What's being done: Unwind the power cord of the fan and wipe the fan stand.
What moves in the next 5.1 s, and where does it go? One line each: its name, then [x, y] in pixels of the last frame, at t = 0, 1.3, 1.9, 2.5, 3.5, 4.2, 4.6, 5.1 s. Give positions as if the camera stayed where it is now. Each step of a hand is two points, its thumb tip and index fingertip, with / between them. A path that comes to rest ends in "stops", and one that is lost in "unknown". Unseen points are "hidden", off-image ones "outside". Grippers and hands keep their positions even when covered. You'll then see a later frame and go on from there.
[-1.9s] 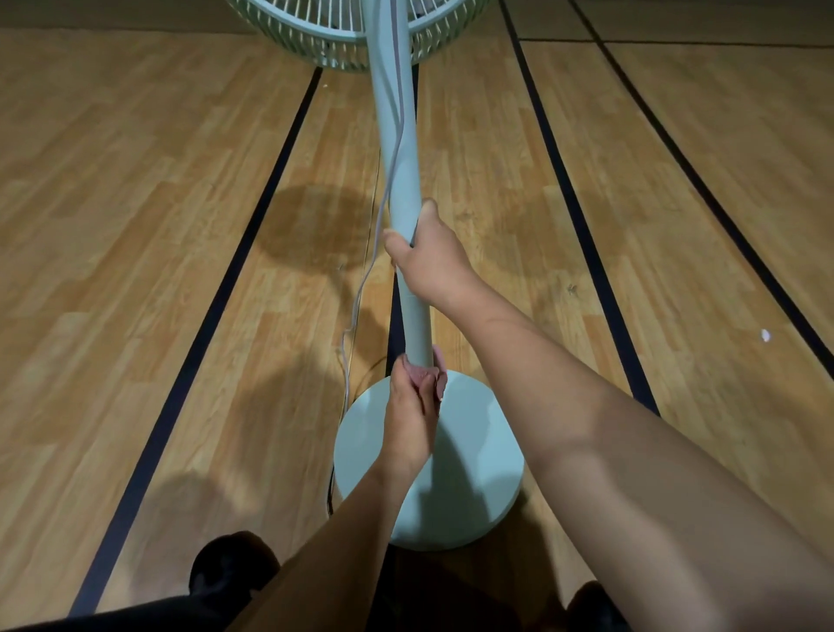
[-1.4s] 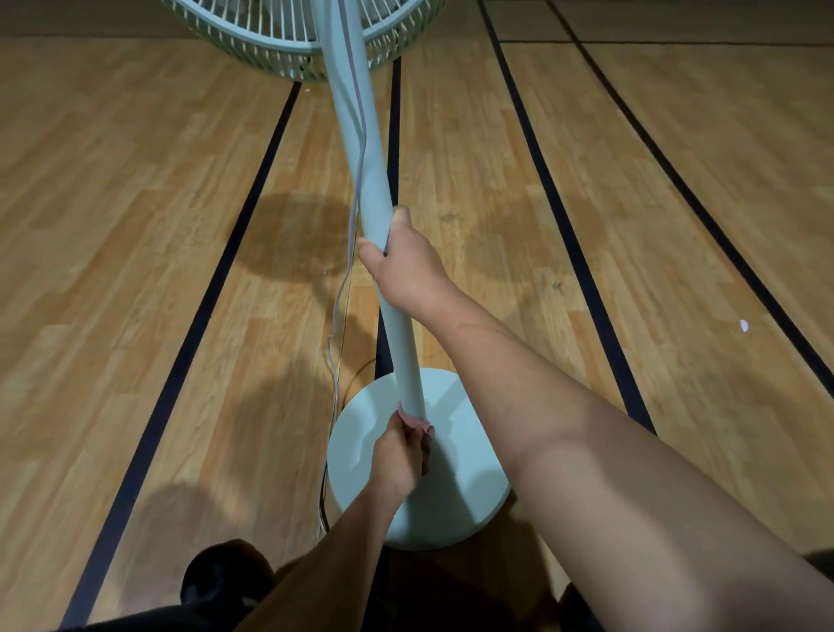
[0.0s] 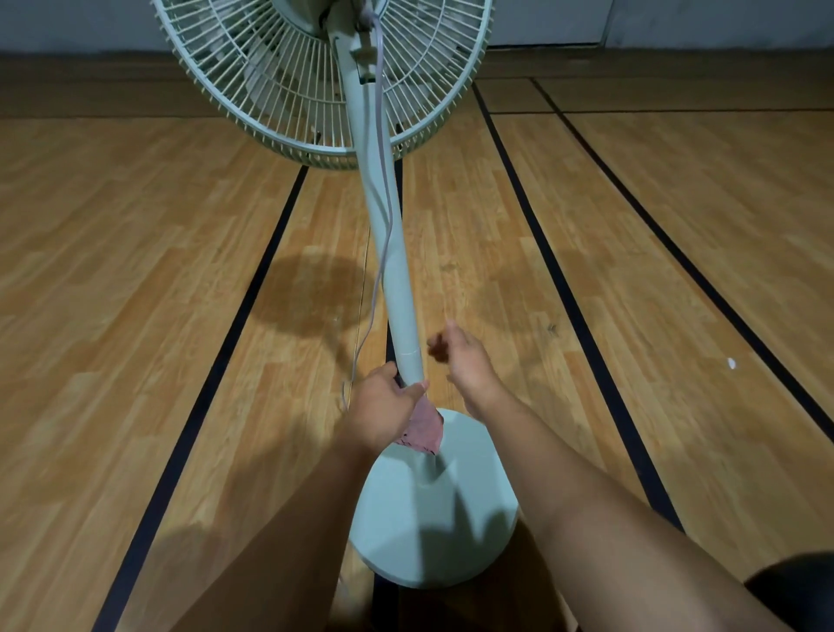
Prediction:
mint green pedestal fan: [390, 241] [391, 251] [395, 281] [397, 286] [403, 292] stops
pink cloth: [422, 427] [431, 477] [422, 487] [409, 562] [415, 496] [430, 496] [471, 504] [447, 478]
left hand: [423, 378]/[413, 384] [424, 324]/[413, 321] [425, 335]/[428, 352] [420, 345]/[417, 350] [427, 354]/[423, 360] stops
right hand: [442, 326]/[426, 347] [419, 519]/[433, 502] [432, 490]/[429, 472] [412, 614]/[412, 569] [413, 512]/[415, 502] [414, 512]/[422, 488] [475, 530]/[479, 500] [447, 503]/[454, 478]

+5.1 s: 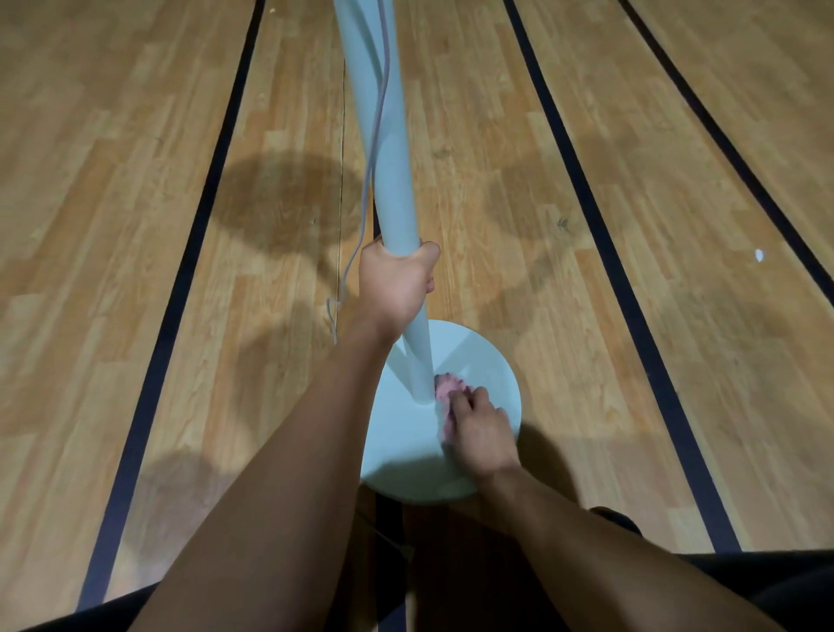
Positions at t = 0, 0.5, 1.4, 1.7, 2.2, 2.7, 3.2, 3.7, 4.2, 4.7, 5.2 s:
mint green pedestal fan: [392, 169] [372, 165] [365, 159] [375, 155] [385, 148] [375, 162] [383, 160] [379, 162] [378, 158] [375, 156] [411, 149]
pink cloth: [448, 392] [433, 385] [423, 377] [437, 375] [429, 384] [447, 379] [471, 405] [483, 406] [457, 426] [484, 384] [478, 388]
left hand: [428, 255]/[420, 259] [415, 254]/[407, 261] [406, 229]/[388, 244] [419, 242]/[398, 250] [432, 228]/[414, 246] [424, 246]/[415, 265] [424, 249]/[416, 269] [426, 251]/[416, 266] [423, 249]/[412, 260] [417, 225]/[399, 242] [449, 217]/[420, 239]
right hand: [450, 418]/[455, 391] [432, 410]/[428, 374] [425, 411]/[418, 365] [433, 412]/[434, 362] [422, 415]/[424, 369] [450, 402]/[449, 388] [455, 433]/[472, 392] [492, 470]/[495, 436] [466, 466]/[463, 433] [497, 410]/[495, 389] [481, 417]/[483, 389]

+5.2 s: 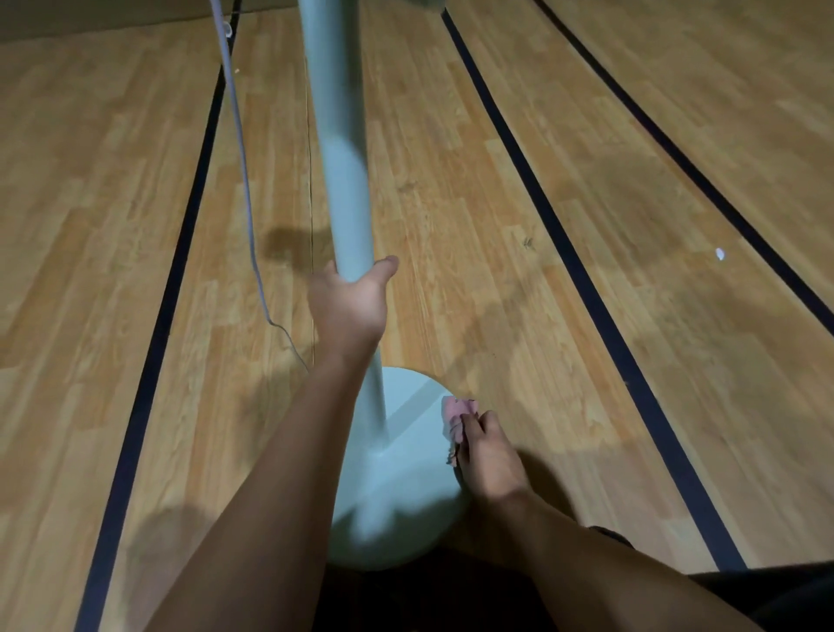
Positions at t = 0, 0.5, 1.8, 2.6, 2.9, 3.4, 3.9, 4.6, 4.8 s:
mint green pedestal fan: [348, 202] [366, 207] [330, 212] [333, 216] [338, 218] [338, 218] [344, 224] [328, 210] [340, 214]
pink cloth: [456, 417] [468, 404] [495, 410] [419, 406] [421, 358] [383, 419] [412, 396] [448, 368] [430, 358]
left hand: [394, 260]/[368, 284] [415, 273]/[403, 293] [388, 291]/[380, 307] [388, 286]/[377, 308] [393, 291]/[387, 308] [390, 291]/[381, 306] [396, 293]/[388, 314] [389, 293]/[384, 306] [396, 297]/[391, 311]
right hand: [461, 447]/[462, 418] [461, 437]/[472, 399] [501, 443]/[499, 410] [424, 430]/[416, 407] [437, 386]/[425, 363] [419, 416]/[410, 421] [417, 383]/[402, 365] [470, 386]/[453, 372] [456, 387]/[437, 356]

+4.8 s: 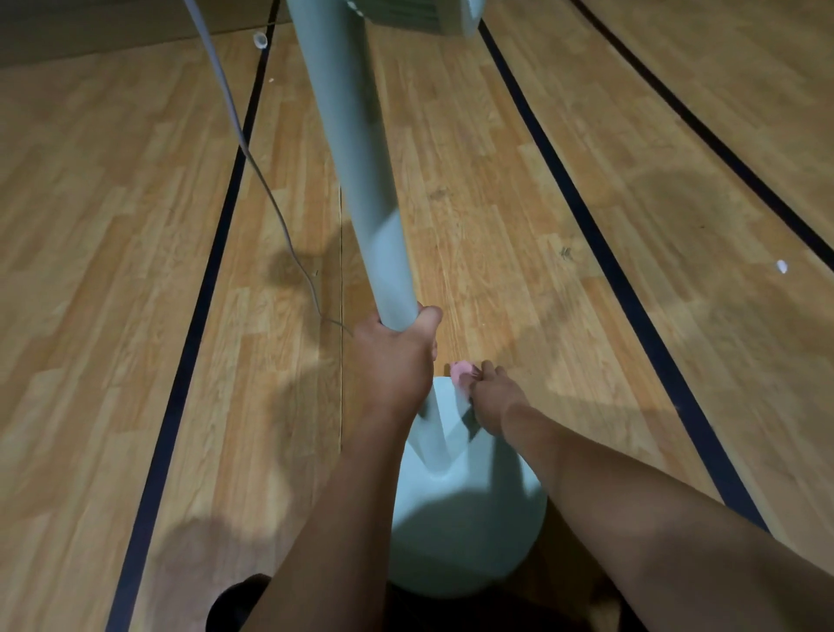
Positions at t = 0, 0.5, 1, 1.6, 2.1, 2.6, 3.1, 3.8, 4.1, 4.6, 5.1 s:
mint green pedestal fan: [377, 228] [379, 232] [396, 273] [442, 207] [389, 349] [470, 267] [484, 238] [536, 151] [543, 147] [653, 86] [523, 138]
pink cloth: [461, 374] [528, 417] [482, 501] hidden hidden hidden hidden hidden hidden [605, 344] [599, 323]
gray power cord: [300, 263] [300, 263] [300, 263] [300, 263] [300, 263] [300, 263] [300, 263] [300, 263] [393, 244] [219, 147] [255, 255]
left hand: [434, 316]/[428, 332] [432, 324]/[422, 336] [434, 364]/[427, 381] [507, 259]/[474, 283] [537, 201]/[571, 212] outside/[662, 3] [519, 141]/[518, 139] [368, 210]/[342, 239] [435, 209]/[436, 222] [217, 154]/[241, 199] [261, 255]/[267, 276]
right hand: [489, 406]/[469, 372] [526, 446]/[525, 421] [479, 524]/[478, 459] [436, 435]/[449, 422] [378, 378]/[407, 336] [428, 352]/[468, 322] [459, 333]/[484, 295] [472, 279]/[509, 294] [475, 279]/[511, 293] [523, 260]/[537, 284] [463, 276]/[498, 298]

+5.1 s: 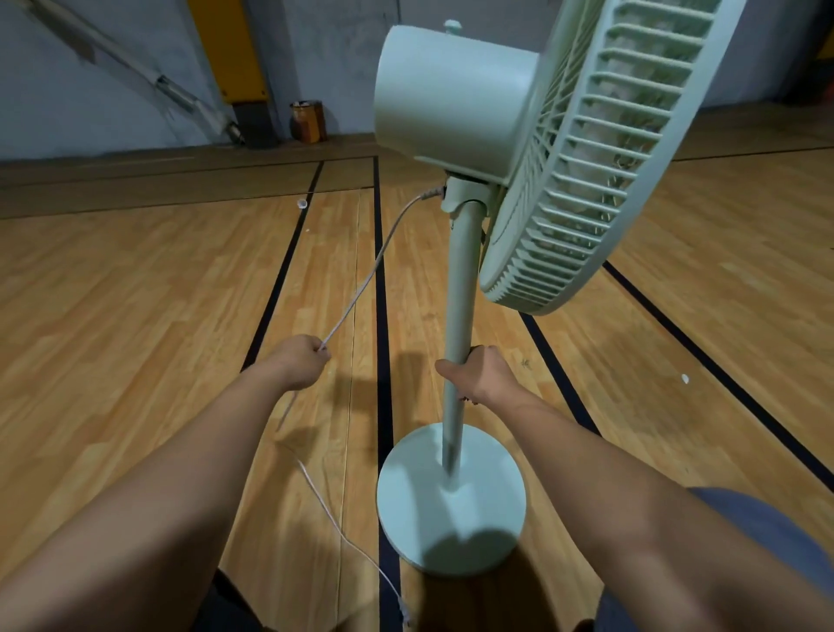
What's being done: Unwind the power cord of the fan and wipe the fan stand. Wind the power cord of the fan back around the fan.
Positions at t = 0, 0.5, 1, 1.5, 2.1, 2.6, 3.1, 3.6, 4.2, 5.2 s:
mint green pedestal fan: [460, 300] [461, 309] [461, 309] [461, 309] [461, 309] [461, 309] [461, 309] [461, 309] [461, 272] [403, 246]
pink cloth: [494, 379] [491, 370] [632, 375] [699, 439] [691, 525] [697, 566] [697, 566] hidden hidden hidden
gray power cord: [321, 348] [400, 419] [401, 364] stops
left hand: [326, 347]/[325, 360] [418, 388]/[406, 402] [567, 360]/[563, 366] [627, 415]/[631, 426] [633, 496]/[624, 496] [587, 497]/[575, 490] [497, 429]/[490, 440] [393, 338]/[387, 343] [470, 279]/[472, 256] [418, 252]/[388, 237]
right hand: [437, 362]/[459, 378] [490, 371]/[481, 350] [628, 370]/[628, 365] [698, 442]/[696, 435] [715, 533]/[709, 541] [717, 573]/[720, 557] [618, 421]/[608, 422] [467, 329]/[482, 311] [441, 346]/[461, 340] [422, 333]/[403, 296]

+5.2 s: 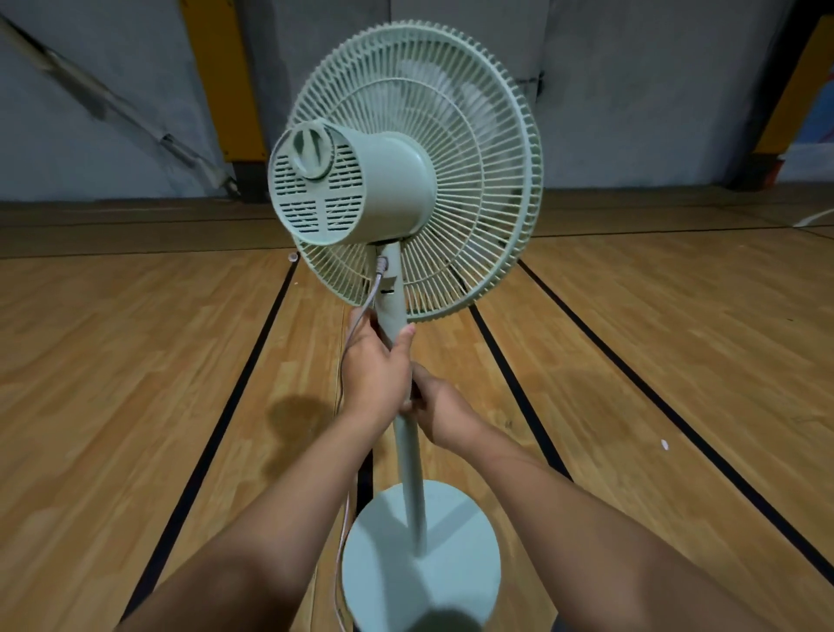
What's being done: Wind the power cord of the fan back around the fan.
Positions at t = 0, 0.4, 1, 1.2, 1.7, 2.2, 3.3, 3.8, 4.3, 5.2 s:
mint green pedestal fan: [394, 319] [415, 329] [436, 332] [435, 331] [428, 323] [429, 311] [439, 315] [438, 318] [430, 330] [430, 330]
gray power cord: [341, 404] [341, 404] [363, 368] [414, 395] [401, 444] [401, 444] [401, 444] [401, 444] [410, 451] [371, 386]
left hand: [408, 323]/[379, 308] [429, 337]/[401, 324] [424, 379]/[431, 388] [411, 388]/[420, 406] [395, 273]/[393, 270] [402, 207]/[382, 184] [439, 263]/[396, 194] [429, 275]/[393, 206] [415, 424]/[418, 394] [321, 326]/[339, 324]
right hand: [409, 401]/[391, 363] [402, 403]/[417, 377] [427, 395]/[428, 374] [429, 403]/[432, 379] [428, 413]/[434, 405] [474, 208]/[470, 196] [487, 248]/[481, 229] [487, 287]/[456, 282] [436, 343]/[425, 343] [393, 396]/[374, 448]

